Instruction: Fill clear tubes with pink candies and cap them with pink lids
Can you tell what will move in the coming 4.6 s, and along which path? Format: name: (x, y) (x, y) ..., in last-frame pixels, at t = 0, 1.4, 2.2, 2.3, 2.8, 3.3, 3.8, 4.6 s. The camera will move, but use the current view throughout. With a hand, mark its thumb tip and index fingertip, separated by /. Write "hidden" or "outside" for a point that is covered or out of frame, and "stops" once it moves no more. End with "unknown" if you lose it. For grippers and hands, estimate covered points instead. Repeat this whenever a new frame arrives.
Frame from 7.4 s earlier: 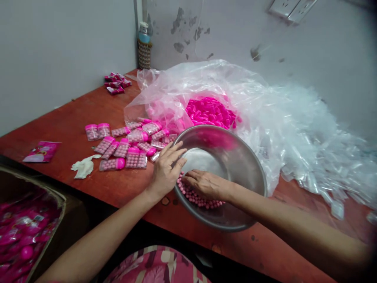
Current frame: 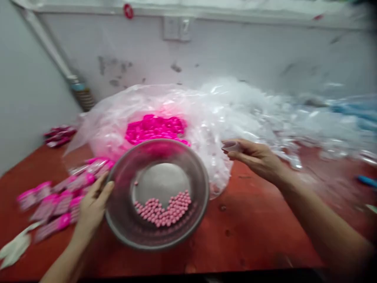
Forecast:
clear plastic tube: (231, 146) (127, 203) (143, 198) (147, 198) (147, 195) (143, 188) (128, 188) (136, 190)
pink plastic lid: hidden hidden hidden hidden hidden (180, 128) (152, 168) (147, 189)
left hand: (111, 182)/(106, 173) (108, 190)/(108, 172) (145, 198)/(155, 199) (147, 201)/(155, 204) (143, 194)/(153, 186) (138, 187)/(149, 180) (126, 185)/(135, 173) (134, 187)/(143, 181)
right hand: (226, 154)/(218, 146) (130, 215)/(126, 200) (154, 197)/(140, 191) (154, 202)/(142, 195) (178, 129)/(179, 132) (176, 129)/(179, 130) (161, 174)/(162, 176) (152, 194)/(149, 179)

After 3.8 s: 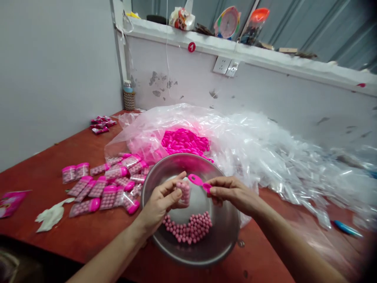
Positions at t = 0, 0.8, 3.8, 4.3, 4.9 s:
clear plastic tube: (182, 193) (184, 194) hidden hidden (127, 177)
pink plastic lid: (199, 182) (195, 196) hidden hidden (135, 168)
clear plastic tube: hidden hidden hidden (292, 217) (219, 216)
left hand: (183, 190)/(187, 181) (189, 195)/(191, 191) unknown
right hand: (209, 190)/(206, 191) (195, 206)/(193, 191) (325, 216)/(331, 217) (305, 241)/(301, 223) (218, 223)/(216, 207)

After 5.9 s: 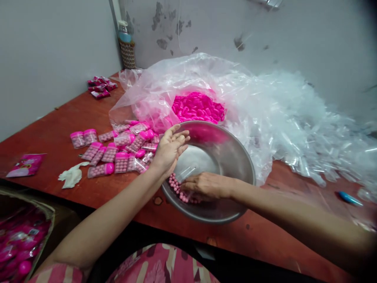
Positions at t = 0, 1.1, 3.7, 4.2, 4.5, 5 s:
clear plastic tube: (185, 191) (201, 170) hidden hidden hidden (210, 177)
left hand: (186, 138)/(182, 126) (210, 170)/(214, 163) unknown
right hand: (190, 194)/(183, 192) (220, 177)/(210, 165) unknown

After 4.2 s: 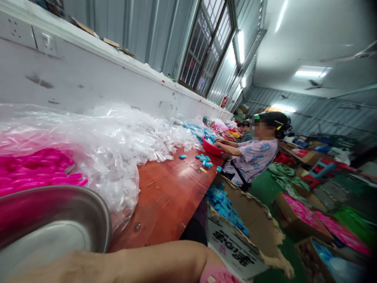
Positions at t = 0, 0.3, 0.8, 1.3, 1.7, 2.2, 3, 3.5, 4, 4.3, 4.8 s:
clear plastic tube: hidden hidden hidden hidden hidden hidden hidden hidden outside (18, 256) outside
clear plastic tube: hidden hidden hidden hidden hidden hidden hidden hidden outside outside (18, 262)

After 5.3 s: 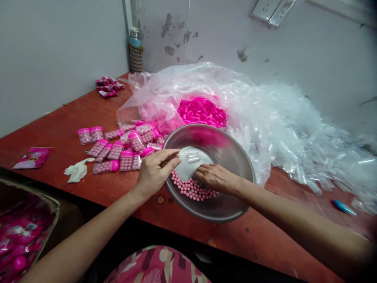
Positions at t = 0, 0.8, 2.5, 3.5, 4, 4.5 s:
clear plastic tube: (197, 178) (198, 170) hidden (213, 173) (209, 180) (214, 176)
pink plastic lid: hidden hidden (234, 123) (221, 167) (213, 174) (222, 172)
left hand: (179, 158)/(180, 150) (194, 170)/(197, 153) unknown
right hand: (201, 177)/(199, 179) (201, 179)/(195, 161) (236, 123)/(233, 124) (233, 179)/(226, 168) (224, 184)/(212, 173) (224, 177)/(216, 162)

